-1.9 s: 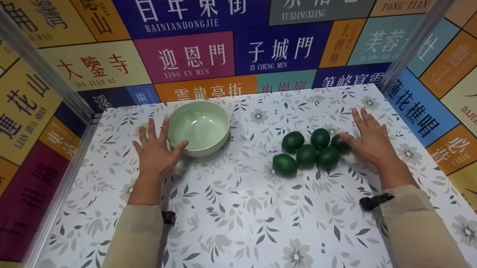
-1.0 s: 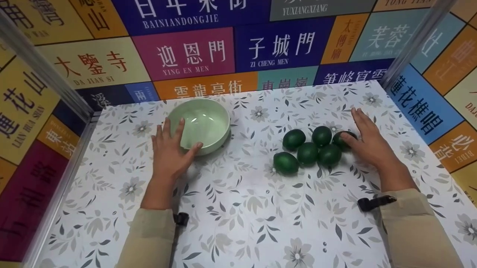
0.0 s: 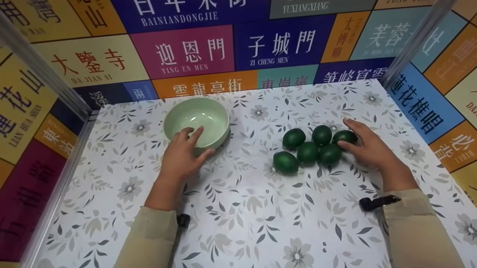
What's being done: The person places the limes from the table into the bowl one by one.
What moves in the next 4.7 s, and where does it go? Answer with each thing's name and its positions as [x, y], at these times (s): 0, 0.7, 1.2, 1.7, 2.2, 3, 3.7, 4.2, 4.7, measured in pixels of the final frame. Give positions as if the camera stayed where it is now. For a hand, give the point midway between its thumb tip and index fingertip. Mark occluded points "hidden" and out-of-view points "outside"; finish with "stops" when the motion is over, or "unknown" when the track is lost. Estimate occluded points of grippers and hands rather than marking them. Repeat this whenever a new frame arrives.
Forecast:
left hand: [213, 136] [212, 145] [211, 145] [210, 145] [210, 145] [210, 149] [211, 152] [212, 154] [213, 157]

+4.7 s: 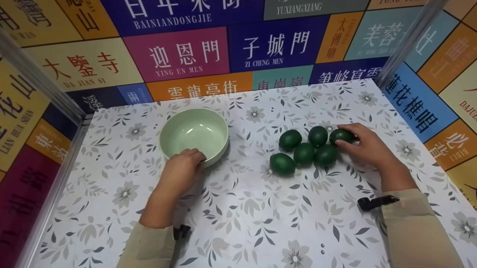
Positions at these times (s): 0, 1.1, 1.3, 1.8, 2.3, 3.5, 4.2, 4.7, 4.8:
light green bowl: [195, 137] [196, 141] [197, 142] [197, 145] [199, 147] [202, 152] stops
left hand: [209, 160] [210, 167] [211, 169] [212, 173] [213, 175] [217, 181] stops
right hand: [341, 131] [340, 130] [341, 129] [343, 128] [340, 129] [335, 129] stops

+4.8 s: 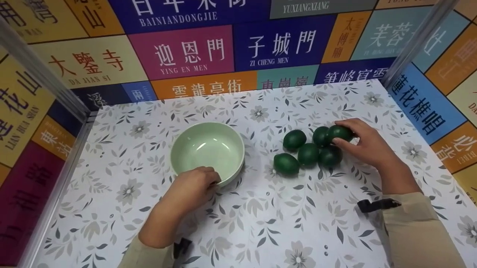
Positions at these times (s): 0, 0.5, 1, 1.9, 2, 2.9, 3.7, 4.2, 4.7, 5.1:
dark green lime: [341, 134] [341, 134] [337, 134] [331, 136] [330, 136] [320, 133] [304, 134] [295, 135] [288, 137] [279, 138]
left hand: [221, 183] [228, 164] [203, 137] [179, 139] stops
right hand: [337, 129] [338, 129] [335, 129] [330, 130] [329, 130] [319, 128] [304, 129] [295, 131] [287, 132] [279, 133]

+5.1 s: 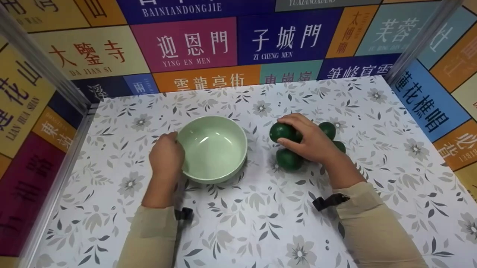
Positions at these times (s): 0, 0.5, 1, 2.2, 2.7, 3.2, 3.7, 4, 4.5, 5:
dark green lime: [282, 132] [273, 134] [260, 139] [237, 151] [231, 158] [227, 162] stops
right hand: [283, 128] [272, 130] [259, 136] [236, 149] [229, 156] [224, 161] stops

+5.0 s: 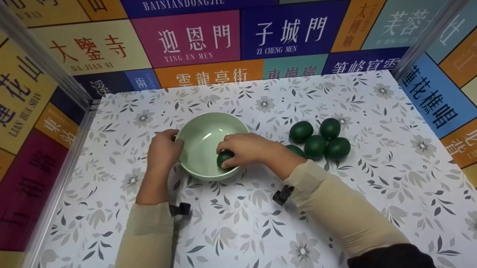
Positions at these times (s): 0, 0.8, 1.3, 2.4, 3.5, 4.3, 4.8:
right hand: [226, 158] [228, 154] [230, 153] [253, 146] [284, 139] [305, 127] [316, 119]

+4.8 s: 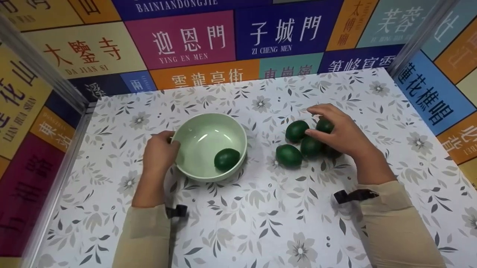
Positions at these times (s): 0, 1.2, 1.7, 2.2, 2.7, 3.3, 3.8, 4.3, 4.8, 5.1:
right hand: [311, 118] [321, 113] [323, 115] stops

